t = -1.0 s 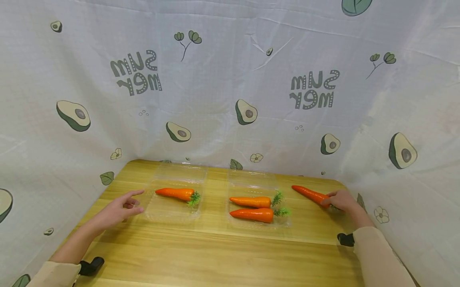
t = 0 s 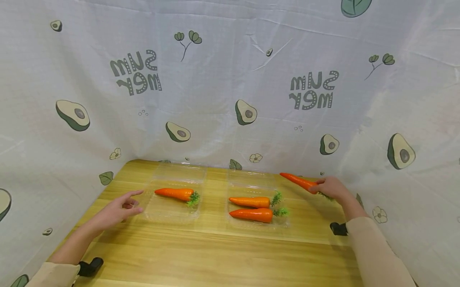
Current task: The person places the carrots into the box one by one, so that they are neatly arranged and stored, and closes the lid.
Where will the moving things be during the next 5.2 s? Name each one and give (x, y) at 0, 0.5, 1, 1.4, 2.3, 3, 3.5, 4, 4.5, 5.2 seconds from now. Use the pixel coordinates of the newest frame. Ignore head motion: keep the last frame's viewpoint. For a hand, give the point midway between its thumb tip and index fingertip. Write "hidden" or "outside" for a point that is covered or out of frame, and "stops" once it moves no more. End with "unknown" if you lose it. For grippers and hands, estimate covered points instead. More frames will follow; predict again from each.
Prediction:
orange carrot with green top: (302, 183) (291, 177) (280, 174) (270, 173) (243, 176) (220, 181) (204, 187) (187, 195) (173, 201) (168, 209)
right hand: (321, 191) (310, 185) (298, 180) (288, 178) (262, 179) (239, 184) (223, 188) (207, 196) (195, 204) (189, 210)

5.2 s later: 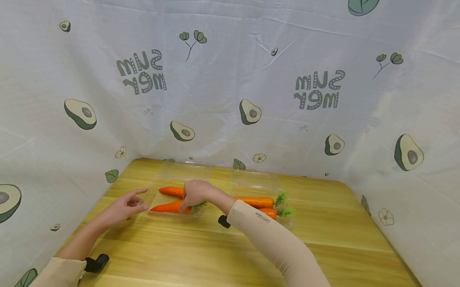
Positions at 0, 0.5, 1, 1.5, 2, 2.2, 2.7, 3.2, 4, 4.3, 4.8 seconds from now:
left hand: (154, 199) (154, 199) (155, 198) (158, 186) (160, 176) (162, 174) (163, 173) (165, 174) (164, 175) (163, 174) (161, 171)
right hand: (193, 209) (183, 207) (192, 211) (193, 188) (207, 177) (211, 174) (215, 171) (215, 179) (215, 179) (216, 178) (218, 174)

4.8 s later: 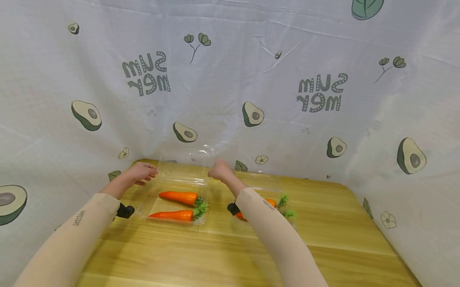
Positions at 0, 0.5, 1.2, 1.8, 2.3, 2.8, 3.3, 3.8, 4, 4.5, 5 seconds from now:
left hand: (164, 172) (161, 168) (156, 163) (150, 166) (149, 174) (151, 185) (149, 193) (148, 202) (147, 210) (148, 217) (149, 218)
right hand: (220, 176) (219, 174) (218, 175) (214, 181) (213, 187) (213, 193) (213, 198) (213, 200) (214, 201) stops

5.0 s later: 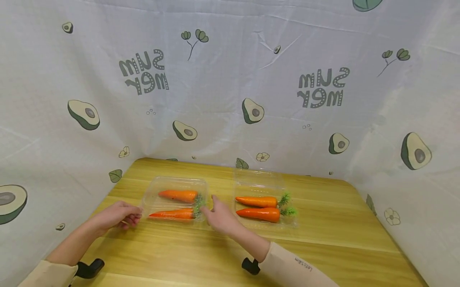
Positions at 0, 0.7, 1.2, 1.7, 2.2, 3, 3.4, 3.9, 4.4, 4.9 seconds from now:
left hand: (148, 218) (148, 217) (149, 218) (149, 216) (150, 212) (171, 183) (202, 178) (233, 172) (246, 167) (248, 165)
right hand: (214, 203) (205, 224) (204, 224) (206, 223) (204, 221) (224, 213) (241, 201) (258, 190) (271, 182) (280, 177)

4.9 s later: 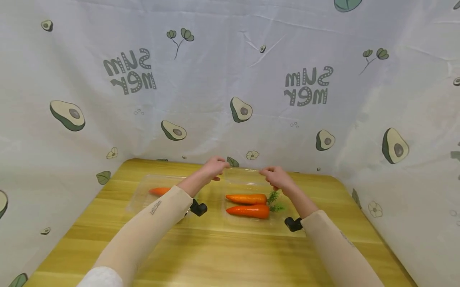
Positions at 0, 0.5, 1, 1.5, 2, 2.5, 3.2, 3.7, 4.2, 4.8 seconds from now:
left hand: (237, 163) (238, 168) (233, 170) (232, 177) (233, 177) (233, 173) (234, 163) (233, 160) (233, 165) (234, 180)
right hand: (269, 174) (275, 171) (282, 177) (283, 181) (280, 182) (282, 177) (284, 174) (287, 175) (290, 178) (292, 186)

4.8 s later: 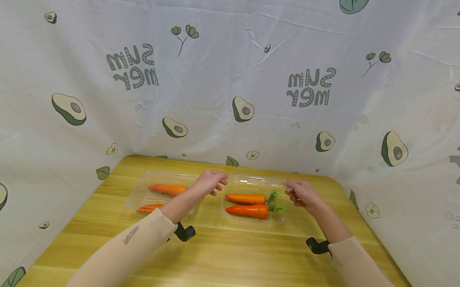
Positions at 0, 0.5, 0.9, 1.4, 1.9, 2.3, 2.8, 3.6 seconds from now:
left hand: (236, 179) (234, 191) (234, 195) (232, 199) (232, 208) (233, 216) (236, 216) unknown
right hand: (293, 186) (292, 191) (293, 195) (292, 201) (291, 208) (289, 214) (289, 220) unknown

